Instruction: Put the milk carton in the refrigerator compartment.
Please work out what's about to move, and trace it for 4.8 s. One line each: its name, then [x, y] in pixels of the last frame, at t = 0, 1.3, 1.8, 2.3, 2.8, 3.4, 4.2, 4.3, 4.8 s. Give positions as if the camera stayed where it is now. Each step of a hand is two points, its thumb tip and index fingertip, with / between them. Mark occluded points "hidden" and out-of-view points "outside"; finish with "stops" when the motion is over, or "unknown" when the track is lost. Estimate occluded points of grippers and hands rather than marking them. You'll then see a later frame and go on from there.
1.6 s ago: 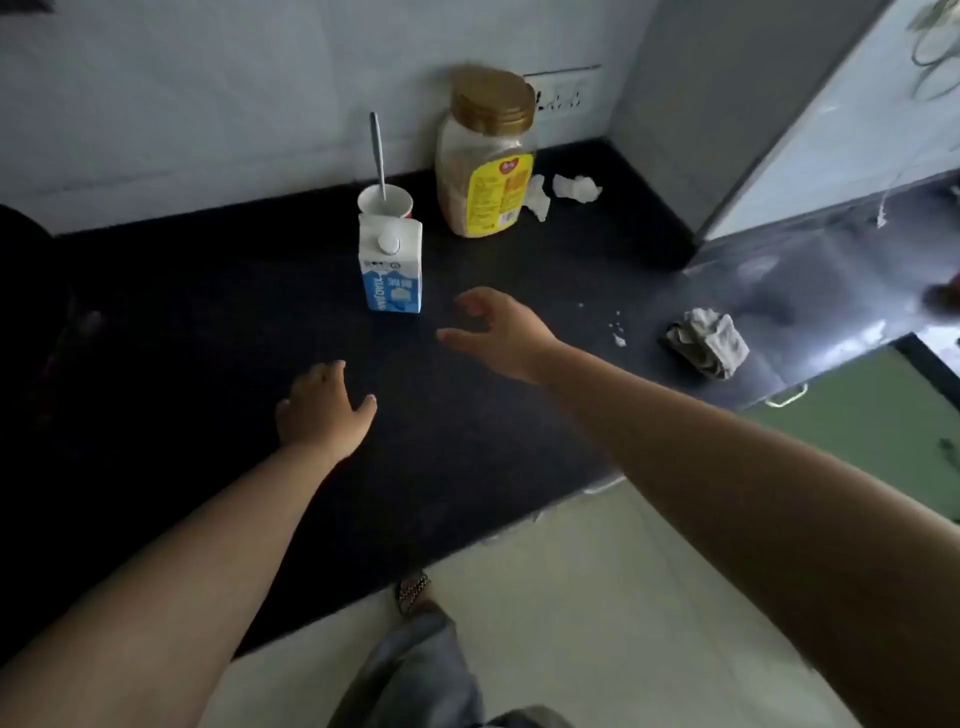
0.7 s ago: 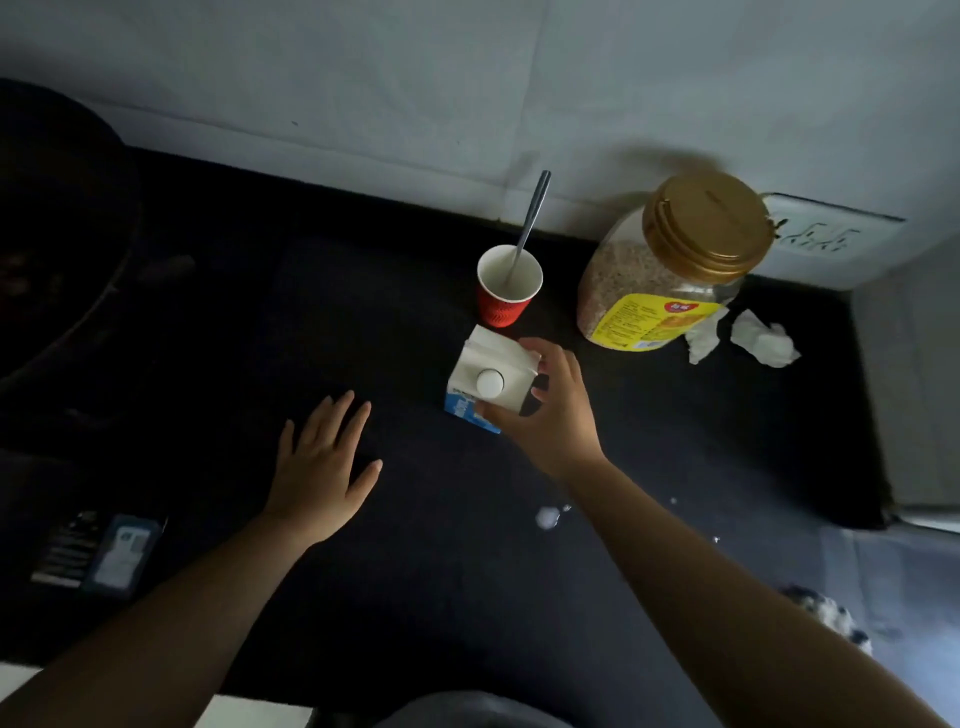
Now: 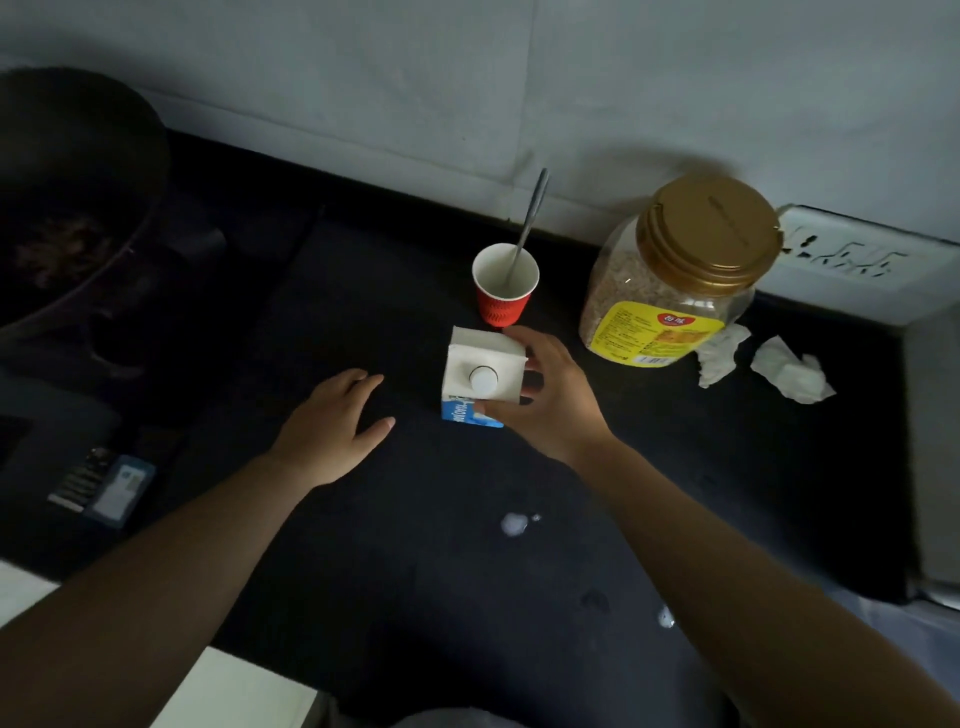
blue and white milk carton: [482, 380] outside hidden hidden hidden hidden hidden hidden hidden
right hand: [479, 407]/[504, 330] outside unknown

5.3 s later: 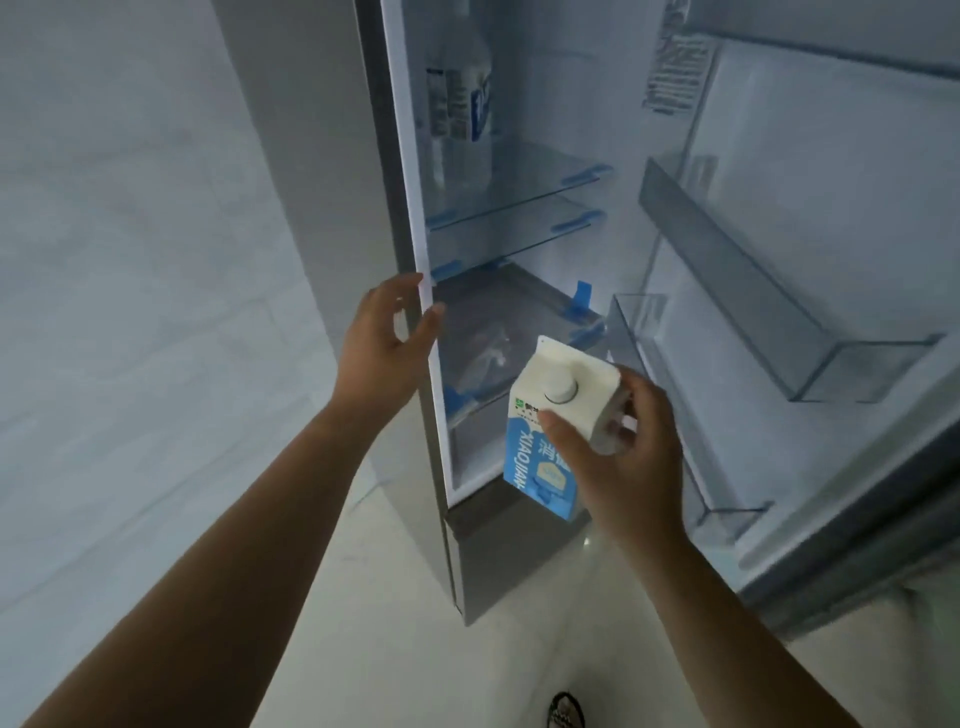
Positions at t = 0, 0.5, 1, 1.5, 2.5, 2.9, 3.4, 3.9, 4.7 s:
blue and white milk carton: [559, 426] [497, 220] [429, 155] [424, 177] [413, 168] stops
left hand: [437, 300]/[422, 273] [419, 180]/[355, 149] [415, 186]/[355, 152] [420, 185]/[358, 153] [419, 184]/[358, 155] [424, 186]/[366, 166] [422, 188]/[370, 173] [448, 249]/[396, 203] [884, 459]/[867, 417]
right hand: [546, 419]/[600, 369] [490, 189]/[523, 157] [419, 121]/[441, 93] [430, 174]/[442, 122] [413, 165]/[439, 100] [424, 188]/[439, 115] [423, 187]/[432, 125] [544, 255]/[528, 249] outside

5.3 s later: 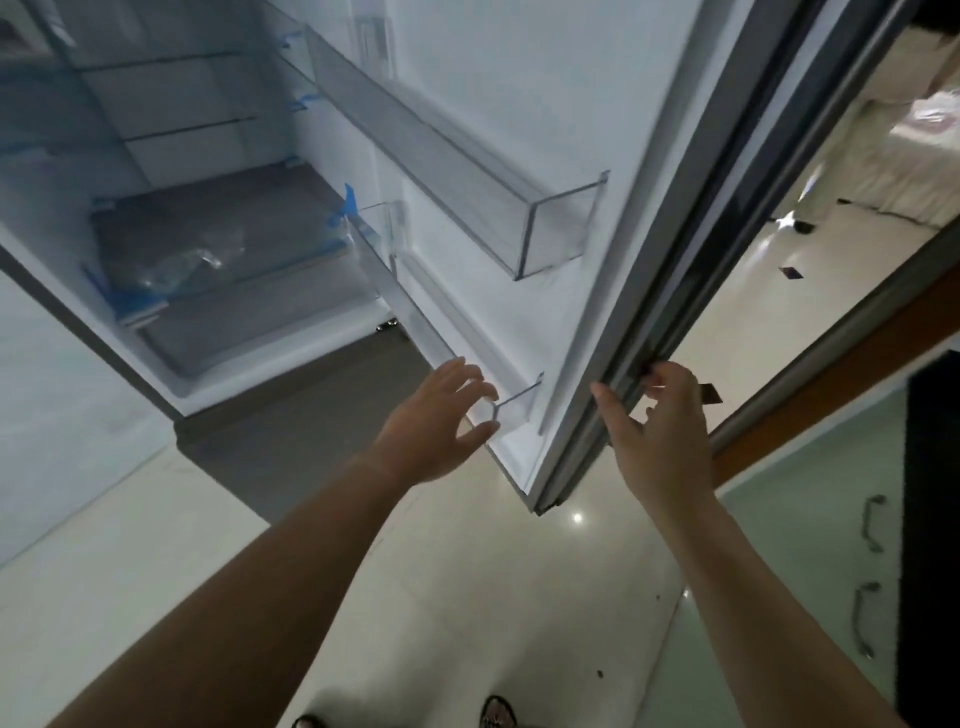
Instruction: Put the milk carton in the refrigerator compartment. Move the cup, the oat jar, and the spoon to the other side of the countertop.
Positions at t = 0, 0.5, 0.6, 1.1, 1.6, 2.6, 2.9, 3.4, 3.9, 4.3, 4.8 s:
gray upper refrigerator door: [578, 210] [468, 198] [425, 193] [262, 93] [123, 21] outside outside outside hidden hidden hidden
left hand: [496, 424]/[497, 394] [347, 452]/[339, 406] [302, 464]/[283, 410] [3, 411]/outside outside outside outside outside unknown
right hand: [595, 385]/[639, 363] [470, 421]/[496, 366] [403, 427]/[429, 353] [44, 382]/[133, 269] outside outside outside outside unknown

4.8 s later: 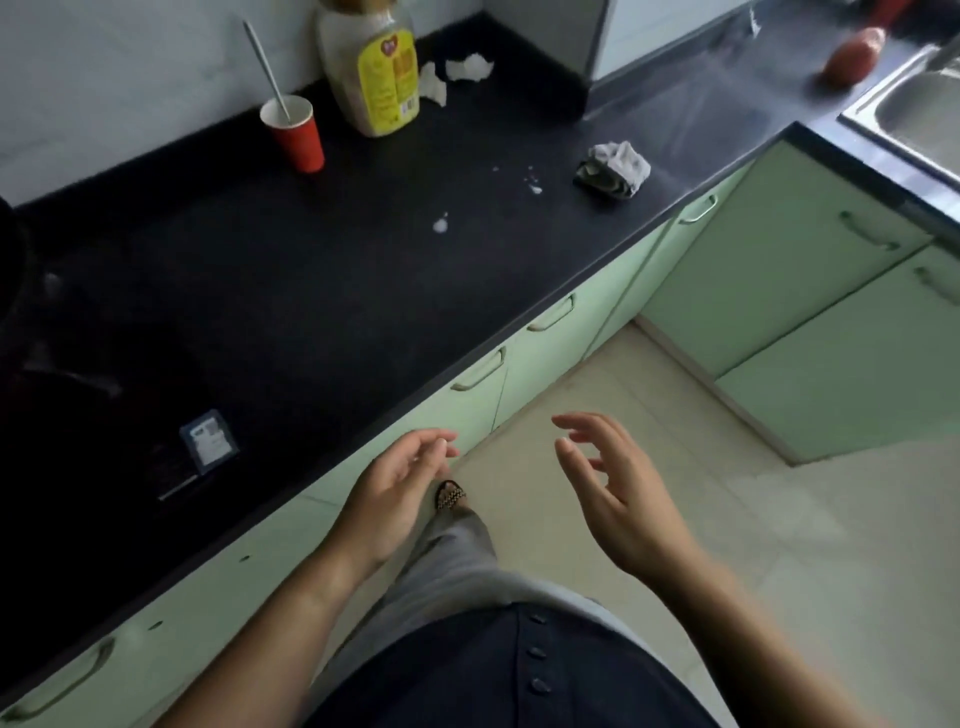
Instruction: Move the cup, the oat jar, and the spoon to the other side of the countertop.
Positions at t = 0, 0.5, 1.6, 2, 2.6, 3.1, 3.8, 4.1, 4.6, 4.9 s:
red paper cup: [294, 134] [294, 134] [299, 126] [299, 132] [301, 134] [305, 136] [326, 144] [386, 190] [466, 289] [566, 428]
oat jar with gold lid and yellow label: [369, 65] [369, 65] [376, 112] [377, 109] [370, 108] [376, 117] [422, 129] [512, 215] [563, 297] [614, 363]
metal spoon: [267, 71] [267, 71] [271, 74] [272, 78] [272, 85] [274, 83] [273, 78] [340, 115] [425, 218] [525, 376]
left hand: [443, 438]/[464, 437] [408, 197]/[424, 203] [322, 116]/[286, 92] [318, 119]/[280, 96] [323, 119]/[296, 106] [324, 119]/[300, 97] [347, 125]/[304, 90] [408, 177]/[369, 131] [504, 277]/[454, 228] [619, 410]/[544, 380]
right hand: [562, 441]/[547, 418] [497, 162]/[490, 166] [367, 8]/outside outside outside outside outside [490, 1]/[498, 16] [610, 163]/[623, 172] [696, 285]/[717, 291]

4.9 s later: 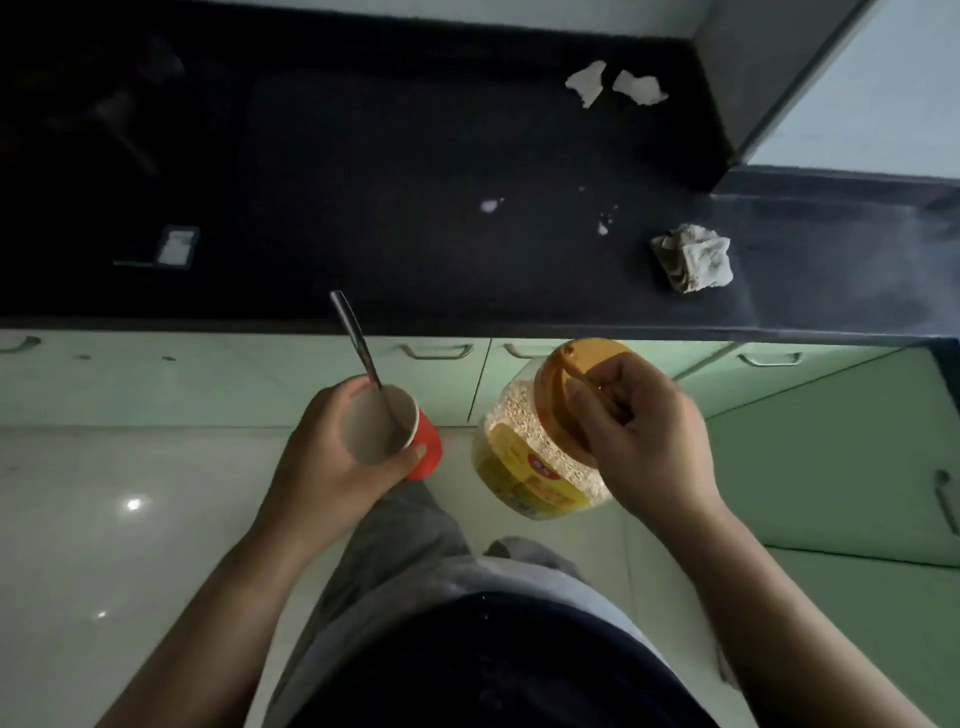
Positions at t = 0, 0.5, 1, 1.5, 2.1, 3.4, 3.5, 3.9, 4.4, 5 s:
red paper cup: [391, 431] [79, 688] outside outside outside outside outside outside outside outside
oat jar with gold lid and yellow label: [552, 432] [340, 532] outside outside outside outside outside outside outside outside
metal spoon: [362, 351] outside outside outside outside outside outside outside outside outside
left hand: [422, 445]/[382, 369] [157, 670]/[68, 661] outside outside outside outside outside outside outside outside
right hand: [572, 384]/[588, 405] [282, 525]/[297, 524] outside outside outside outside outside outside outside outside

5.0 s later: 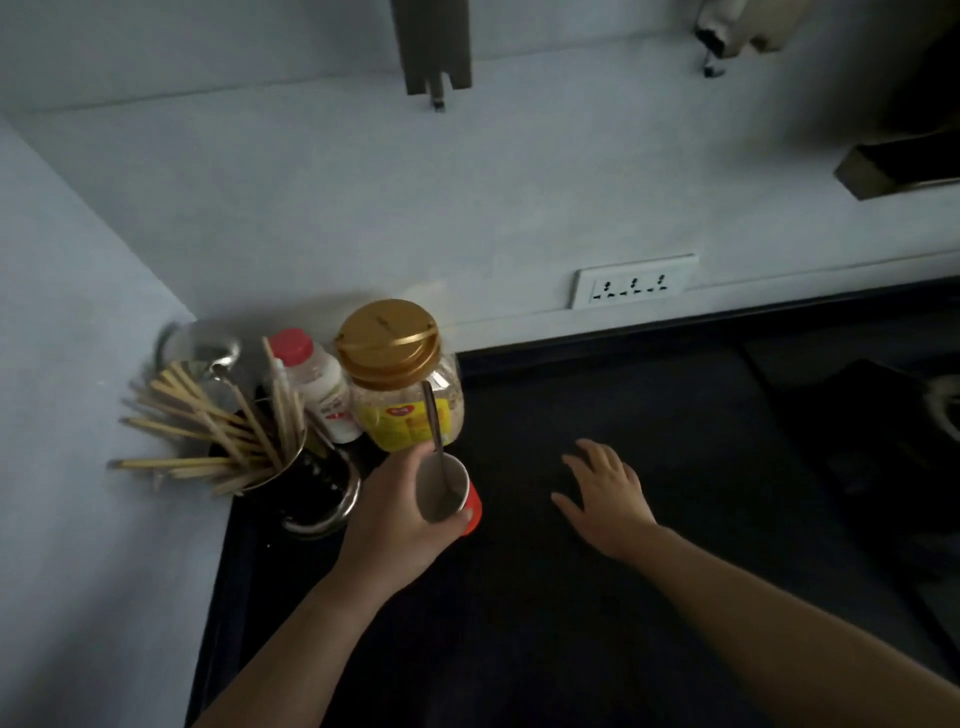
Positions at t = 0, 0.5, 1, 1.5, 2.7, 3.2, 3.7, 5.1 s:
red paper cup: [449, 492] [511, 420] [516, 393] [504, 398] stops
metal spoon: [435, 429] [508, 371] [510, 349] [507, 348] [521, 343] [388, 442] [188, 433] [223, 430]
left hand: [478, 509]/[449, 445] [536, 433]/[508, 383] [542, 405]/[506, 363] [512, 466]/[475, 411] [454, 503]/[437, 460] [302, 487]/[310, 471] [64, 423]/[87, 406] [216, 411]/[216, 403]
right hand: [553, 493]/[564, 449] [567, 502]/[577, 454] [565, 503]/[576, 467] [562, 478]/[569, 441] [527, 327]/[525, 329] [414, 421]/[411, 420] [442, 549]/[441, 492] [451, 554]/[453, 510]

